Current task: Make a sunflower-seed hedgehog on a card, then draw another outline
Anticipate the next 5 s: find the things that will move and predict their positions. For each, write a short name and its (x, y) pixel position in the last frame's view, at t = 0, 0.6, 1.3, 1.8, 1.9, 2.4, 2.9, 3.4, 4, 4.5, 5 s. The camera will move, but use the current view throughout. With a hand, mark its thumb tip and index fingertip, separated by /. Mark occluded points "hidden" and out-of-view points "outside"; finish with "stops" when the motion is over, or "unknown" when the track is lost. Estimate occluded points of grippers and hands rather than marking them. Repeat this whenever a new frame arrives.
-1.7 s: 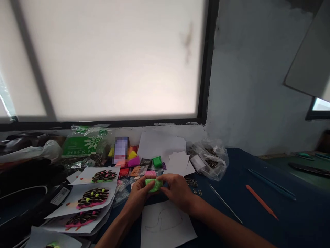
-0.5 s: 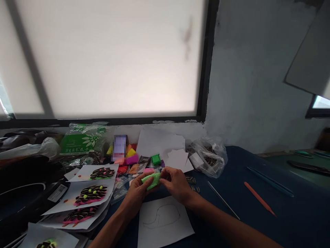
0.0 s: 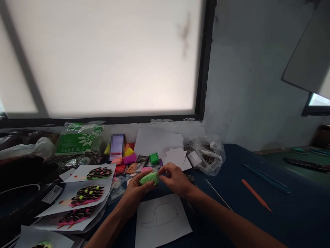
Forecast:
light green clay packet: (150, 178) (153, 179) (165, 167) (163, 168) (163, 168) (161, 169) (163, 170) stops
left hand: (154, 179)/(153, 169) (158, 183)/(157, 172) (153, 184)/(156, 176) (152, 186)/(156, 178) (150, 186)/(156, 182) (145, 184)/(148, 178) (155, 186)/(158, 185) (163, 195)/(164, 182) (163, 199)/(170, 191) (146, 185)/(146, 176) (134, 184)/(143, 181)
right hand: (161, 177)/(158, 176) (164, 176)/(162, 172) (173, 164)/(170, 163) (157, 172)/(155, 174) (154, 177)/(153, 178) (163, 166)/(158, 165) (168, 172)/(163, 170) (184, 189)/(182, 187) (170, 169)/(169, 168) (168, 171)/(165, 172) (172, 171)/(167, 173)

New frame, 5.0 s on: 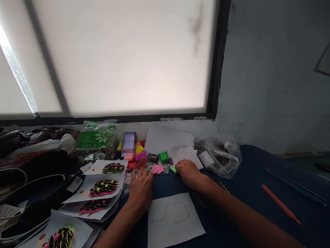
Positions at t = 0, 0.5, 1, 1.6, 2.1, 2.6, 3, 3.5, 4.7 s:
left hand: (145, 182)/(153, 180) (157, 171)/(163, 170) (159, 158)/(160, 163) (169, 166)/(163, 171) (167, 165)/(164, 166) (161, 163)/(158, 166) (161, 162)/(160, 164) (158, 159)/(156, 165) (167, 169)/(164, 168)
right hand: (182, 171)/(177, 173) (181, 172)/(176, 174) (178, 163)/(170, 161) (168, 163)/(169, 169) (169, 166)/(170, 169) (167, 164)/(170, 167) (169, 166)/(169, 170) (167, 163)/(170, 172) (167, 167)/(171, 171)

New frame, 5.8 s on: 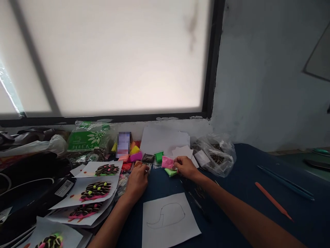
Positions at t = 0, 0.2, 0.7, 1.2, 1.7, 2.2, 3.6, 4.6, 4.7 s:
pink clay packet: (168, 163) (168, 162) (167, 163) (167, 162) (167, 164) (163, 160) (156, 169) stops
left hand: (145, 173)/(150, 171) (144, 167)/(149, 166) (144, 171)/(148, 168) (146, 170)/(148, 166) (144, 171)/(147, 167) (145, 163)/(147, 158) (159, 164)/(157, 165) (157, 167)/(156, 167) (157, 168)/(156, 167)
right hand: (175, 164)/(173, 167) (176, 164)/(173, 167) (175, 165)/(173, 169) (174, 166)/(174, 169) (174, 167)/(173, 170) (171, 162)/(169, 167) (164, 164)/(165, 170) (165, 170)/(164, 171) (163, 171)/(164, 172)

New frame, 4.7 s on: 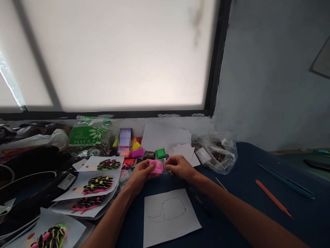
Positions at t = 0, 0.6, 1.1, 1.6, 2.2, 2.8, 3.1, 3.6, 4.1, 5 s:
left hand: (159, 164)/(158, 164) (160, 166)/(159, 160) (160, 162)/(160, 160) (163, 165)/(159, 163) (160, 167)/(157, 162) (162, 165)/(157, 164) (161, 160)/(159, 163) (164, 164)/(160, 161) (162, 161)/(156, 162) (167, 162)/(163, 163)
right hand: (165, 167)/(165, 168) (168, 165)/(169, 164) (165, 162)/(161, 161) (167, 164)/(163, 164) (162, 168)/(158, 162) (161, 166)/(160, 165) (163, 167)/(162, 163) (163, 169)/(162, 164) (160, 169)/(160, 165) (164, 166)/(164, 166)

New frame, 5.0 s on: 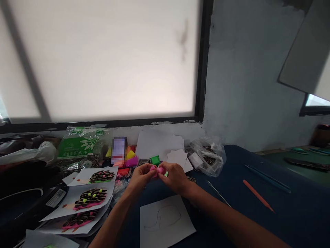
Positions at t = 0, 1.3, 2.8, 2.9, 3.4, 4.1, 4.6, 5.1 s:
pink clay packet: (157, 171) (154, 173) (151, 178) (150, 175) (147, 176) (141, 177) stops
black pen: hidden hidden hidden hidden hidden (168, 194) (174, 185) (177, 196)
white card with drawn outline: (166, 221) (166, 221) (166, 221) (166, 221) (166, 221) (166, 221) (165, 216) (165, 212)
left hand: (161, 169)/(157, 169) (156, 170)/(150, 171) (159, 168)/(154, 171) (157, 169)/(153, 170) (151, 173)/(157, 171) (157, 204)/(156, 203) (159, 197)/(157, 197) (156, 197)/(159, 195)
right hand: (159, 173)/(159, 172) (159, 169)/(154, 171) (157, 172)/(153, 174) (158, 170)/(156, 169) (183, 187)/(178, 189) (168, 201)/(160, 185) (161, 191)/(162, 200) (163, 197)/(167, 208)

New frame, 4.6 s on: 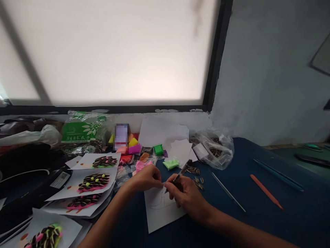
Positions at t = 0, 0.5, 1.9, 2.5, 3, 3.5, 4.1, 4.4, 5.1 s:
black pen: (178, 176) (181, 187) (180, 190) (180, 190) (179, 190) (179, 189) (179, 189) (179, 189) (186, 180)
white card with drawn outline: (168, 205) (167, 201) (165, 198) stops
right hand: (164, 182)/(165, 190) (166, 187)/(170, 198) (168, 191)/(171, 200) (167, 190)/(170, 199) (167, 190)/(171, 199) (167, 190)/(172, 197) (167, 190)/(170, 198) (167, 191)/(170, 199) (172, 180)/(175, 191)

